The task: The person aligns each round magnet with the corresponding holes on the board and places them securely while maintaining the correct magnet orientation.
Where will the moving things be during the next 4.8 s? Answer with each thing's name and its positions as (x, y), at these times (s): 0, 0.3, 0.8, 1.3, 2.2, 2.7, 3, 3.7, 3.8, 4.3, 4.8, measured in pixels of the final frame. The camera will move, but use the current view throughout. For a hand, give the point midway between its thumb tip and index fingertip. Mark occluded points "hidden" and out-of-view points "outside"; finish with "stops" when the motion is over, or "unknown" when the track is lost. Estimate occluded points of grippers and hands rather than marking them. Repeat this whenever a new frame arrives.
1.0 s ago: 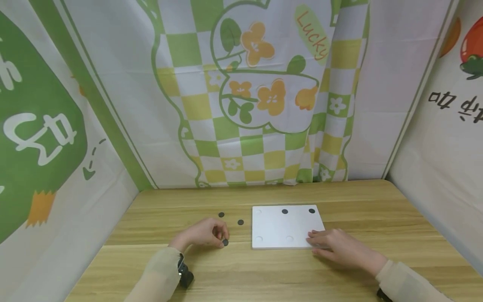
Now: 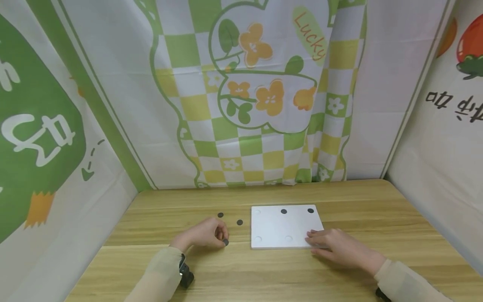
round black magnet: (226, 242) (226, 242) (234, 238) (244, 236) (259, 232) (266, 231) (270, 231) (276, 231) (277, 231) (283, 232) (287, 233)
left hand: (218, 240) (218, 240) (227, 237) (237, 235) (251, 231) (257, 229) (260, 230) (267, 230) (268, 230) (274, 231) (277, 231)

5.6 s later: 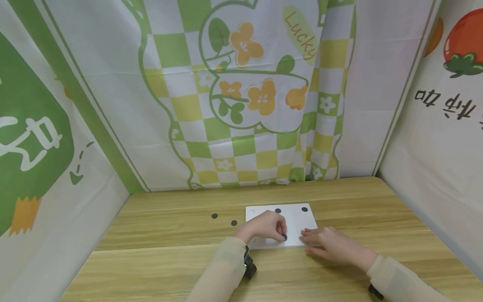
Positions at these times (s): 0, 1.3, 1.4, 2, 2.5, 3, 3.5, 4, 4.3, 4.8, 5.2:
left hand: (276, 234) (274, 235) (275, 235) (269, 234) (257, 232) (245, 229) (237, 226) (232, 224) stops

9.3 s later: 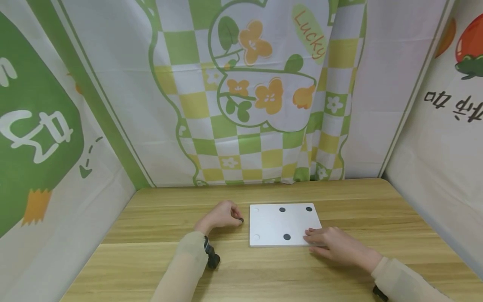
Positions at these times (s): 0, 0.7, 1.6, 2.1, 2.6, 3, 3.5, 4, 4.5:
round black magnet: (241, 220) (244, 221) (249, 224) (252, 224) (254, 226) (256, 229) (257, 231) (257, 234) (257, 235)
left hand: (235, 219) (238, 220) (242, 223) (245, 224) (247, 226) (249, 229) (249, 231) stops

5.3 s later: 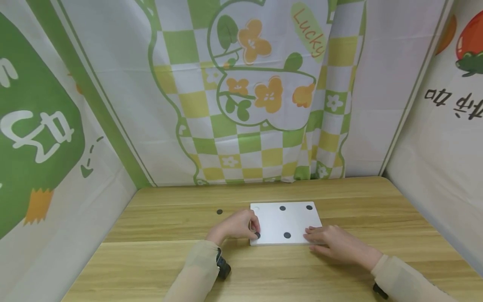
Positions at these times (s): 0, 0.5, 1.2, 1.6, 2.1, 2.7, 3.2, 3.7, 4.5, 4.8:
left hand: (250, 233) (249, 233) (249, 234) (250, 234) (250, 234) (249, 233) (247, 223) (241, 216) (232, 210) (228, 210)

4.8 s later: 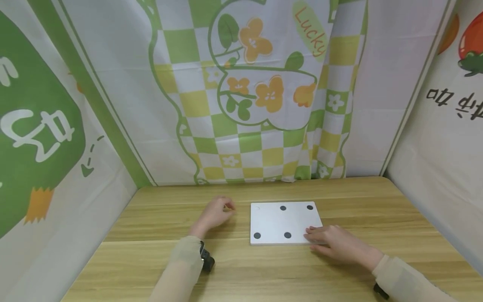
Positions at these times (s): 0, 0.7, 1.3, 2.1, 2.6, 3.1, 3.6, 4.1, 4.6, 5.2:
left hand: (228, 210) (220, 210) (217, 210) stops

